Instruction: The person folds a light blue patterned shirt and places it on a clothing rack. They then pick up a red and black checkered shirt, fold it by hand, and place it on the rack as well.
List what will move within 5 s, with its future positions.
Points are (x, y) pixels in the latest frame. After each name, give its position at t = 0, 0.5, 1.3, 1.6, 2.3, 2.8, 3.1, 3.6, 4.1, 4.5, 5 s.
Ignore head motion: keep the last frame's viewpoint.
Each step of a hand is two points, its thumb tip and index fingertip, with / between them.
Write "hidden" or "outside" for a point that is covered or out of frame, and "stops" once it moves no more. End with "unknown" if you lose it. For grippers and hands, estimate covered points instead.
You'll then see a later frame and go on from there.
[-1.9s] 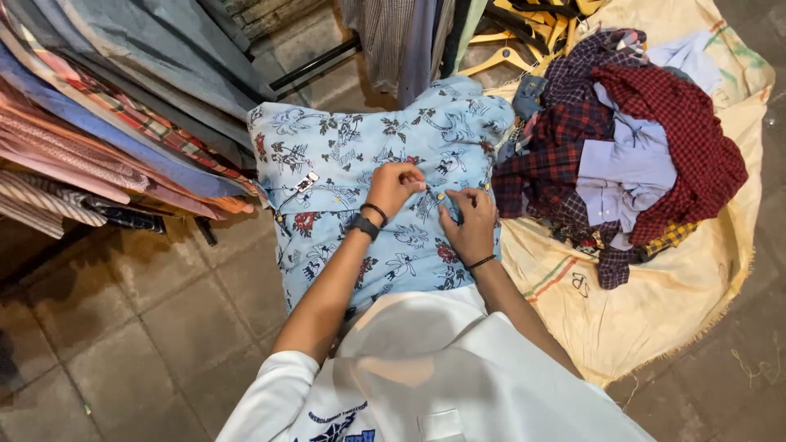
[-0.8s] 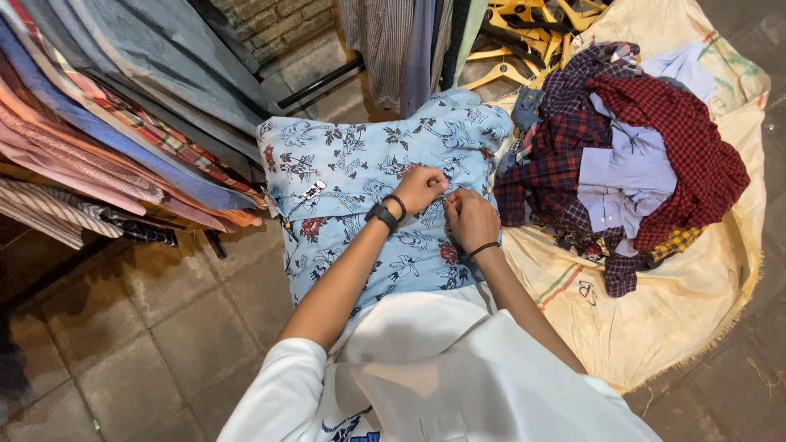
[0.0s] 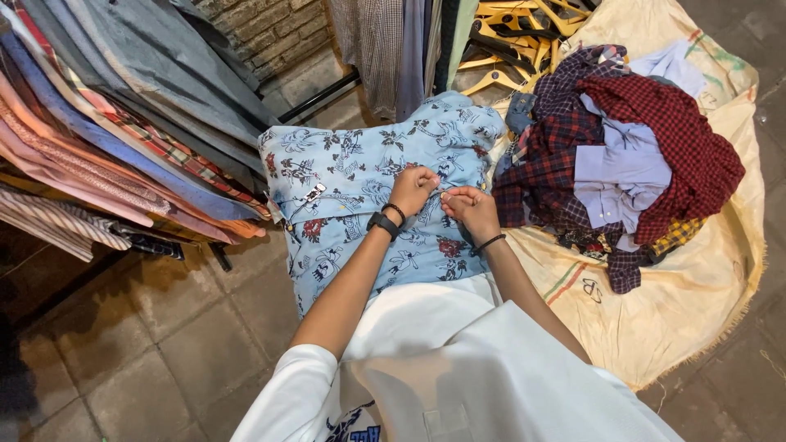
light blue patterned shirt: (378, 203) (376, 203) (377, 203) (375, 201) (376, 200) (377, 199) (380, 200) (387, 204) (400, 200) (404, 198) (388, 191)
left hand: (436, 178)/(440, 178) (436, 180)/(441, 180) (446, 197)/(455, 195) (445, 197)/(453, 191) (439, 200)/(452, 191) (440, 191)/(429, 169) (420, 205)/(414, 186) (398, 121)/(390, 107) (421, 135)/(393, 115) (422, 112)/(402, 78) (448, 200)/(447, 181)
right hand: (444, 198)/(447, 192) (445, 195)/(449, 191) (453, 197)/(465, 192) (452, 198)/(467, 193) (448, 200)/(462, 194) (445, 199)/(460, 192) (480, 176)/(487, 173) (476, 123)/(490, 100) (539, 120)/(545, 114) (522, 71)/(540, 57) (477, 196)/(486, 178)

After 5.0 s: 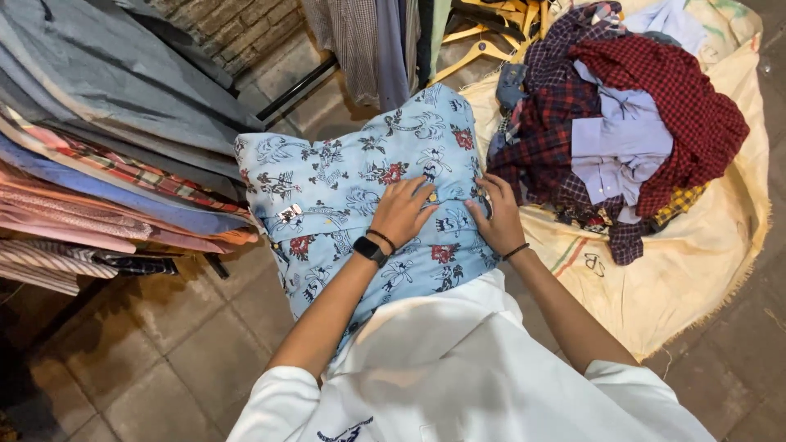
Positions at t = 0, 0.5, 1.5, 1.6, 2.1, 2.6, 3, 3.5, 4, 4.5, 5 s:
left hand: (436, 207)/(434, 186) (444, 190)/(452, 183) (473, 169)/(477, 171) (479, 161)/(482, 164) (483, 154)/(481, 159) (485, 173)/(483, 179) (481, 161)/(483, 162) (483, 172)/(485, 172) (483, 172)/(487, 174) (483, 173)/(485, 175) (473, 185)/(480, 175)
right hand: (467, 201)/(476, 179) (479, 217)/(472, 206) (476, 225)/(471, 213) (478, 222)/(474, 211) (479, 204)/(480, 193) (499, 185)/(499, 180) (478, 199)/(477, 193) (481, 191)/(479, 191) (482, 187)/(481, 187) stops

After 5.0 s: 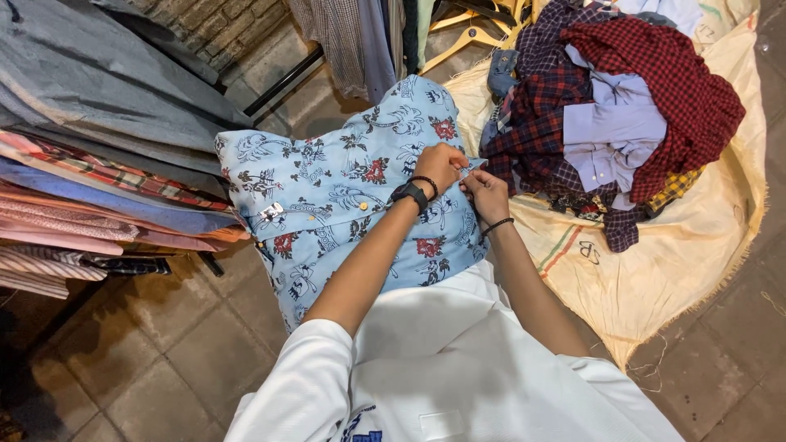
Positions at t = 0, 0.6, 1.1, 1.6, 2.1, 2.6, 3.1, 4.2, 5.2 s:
left hand: (459, 175)/(466, 165) (456, 177)/(461, 164) (456, 177)/(459, 167) (460, 177)/(462, 167) (466, 171)/(467, 159) (398, 180)/(398, 163) (360, 228)/(362, 214) (388, 186)/(392, 185) (395, 198)/(399, 193)
right hand: (465, 177)/(463, 175) (465, 173)/(462, 177) (465, 177)/(462, 182) (467, 179)/(464, 187) (470, 172)/(468, 180) (461, 183)/(468, 169) (439, 214)/(441, 208) (412, 205)/(410, 197) (416, 197)/(410, 196)

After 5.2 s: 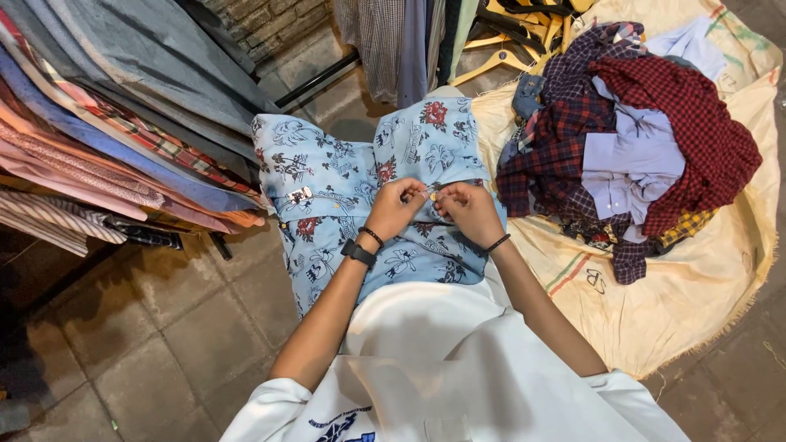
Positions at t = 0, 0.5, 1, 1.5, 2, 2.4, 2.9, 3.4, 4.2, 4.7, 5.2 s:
light blue patterned shirt: (375, 203) (376, 203) (375, 203) (375, 205) (375, 208) (374, 208) (382, 206) (381, 219) (367, 203) outside outside
black clothes hanger: hidden hidden hidden hidden hidden hidden hidden hidden (212, 141) outside outside
left hand: (424, 196)/(428, 193) (428, 197)/(430, 194) (429, 200)/(427, 196) (433, 202)/(431, 199) (433, 200)/(430, 199) (434, 197)/(435, 196) (400, 179)/(403, 175) (284, 248)/(290, 261) (237, 178)/(231, 185) outside outside
right hand: (442, 199)/(437, 197) (443, 201)/(439, 203) (442, 199)/(436, 203) (441, 201)/(443, 211) (443, 201)/(444, 213) (443, 201)/(448, 211) (474, 196)/(474, 194) (432, 169)/(455, 142) (461, 169)/(478, 149) (425, 50)/(427, 38) outside

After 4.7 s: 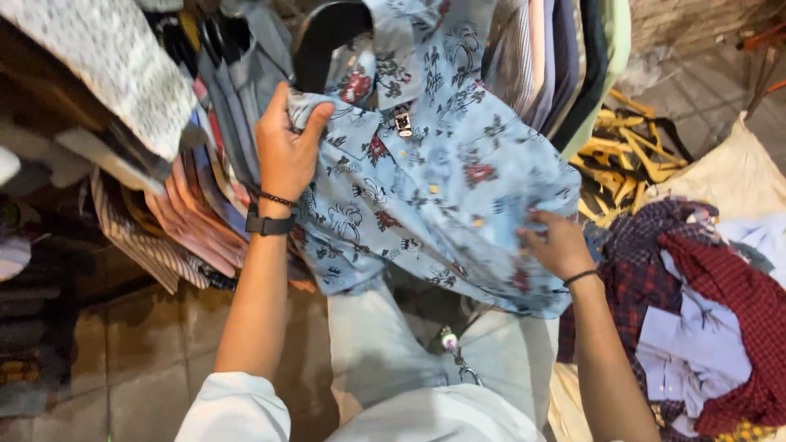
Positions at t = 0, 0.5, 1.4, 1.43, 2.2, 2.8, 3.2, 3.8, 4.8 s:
light blue patterned shirt: (436, 184) (435, 189) (460, 169) (463, 172) (472, 171) (457, 186) (454, 175) (453, 179) (467, 108)
black clothes hanger: (329, 31) (452, 98) (545, 65) (550, 66) (591, 87) (486, 89) (462, 73) (455, 46) outside
left hand: (333, 106)/(305, 110) (416, 130)/(405, 110) (352, 143)/(344, 136) (351, 144)/(346, 138) (336, 105)/(328, 84) (475, 100)/(480, 81) (446, 79)/(448, 60) (446, 37)/(434, 21) outside
right hand: (524, 233)/(527, 222) (453, 107)/(464, 100) (540, 72)/(551, 77) (545, 74)/(555, 76) (602, 94)/(606, 87) (517, 118)/(510, 98) (520, 137)/(519, 77) (481, 133)/(486, 141) (482, 46)/(493, 47)

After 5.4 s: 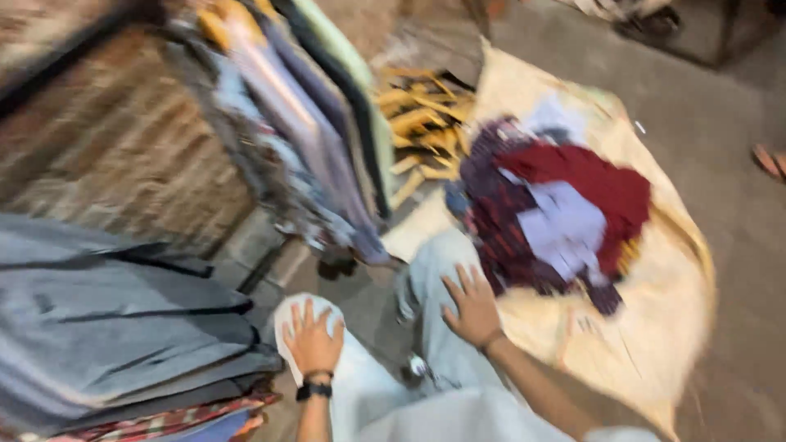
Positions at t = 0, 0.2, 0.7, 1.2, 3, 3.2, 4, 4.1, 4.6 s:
red and black checkered shirt: (592, 190) (592, 190) (592, 190) (594, 187) (474, 286) (392, 401) (392, 401) (371, 389) (377, 397)
left hand: (341, 323)/(332, 310) (381, 315)/(376, 303) (455, 256)/(450, 243) (567, 173)/(568, 161) unknown
right hand: (443, 308)/(443, 278) (452, 312)/(451, 285) (503, 284)/(504, 268) (583, 216)/(585, 217) (413, 361)/(388, 347) outside (361, 288)/(369, 270) (327, 285)/(328, 264) (426, 350)/(423, 314)

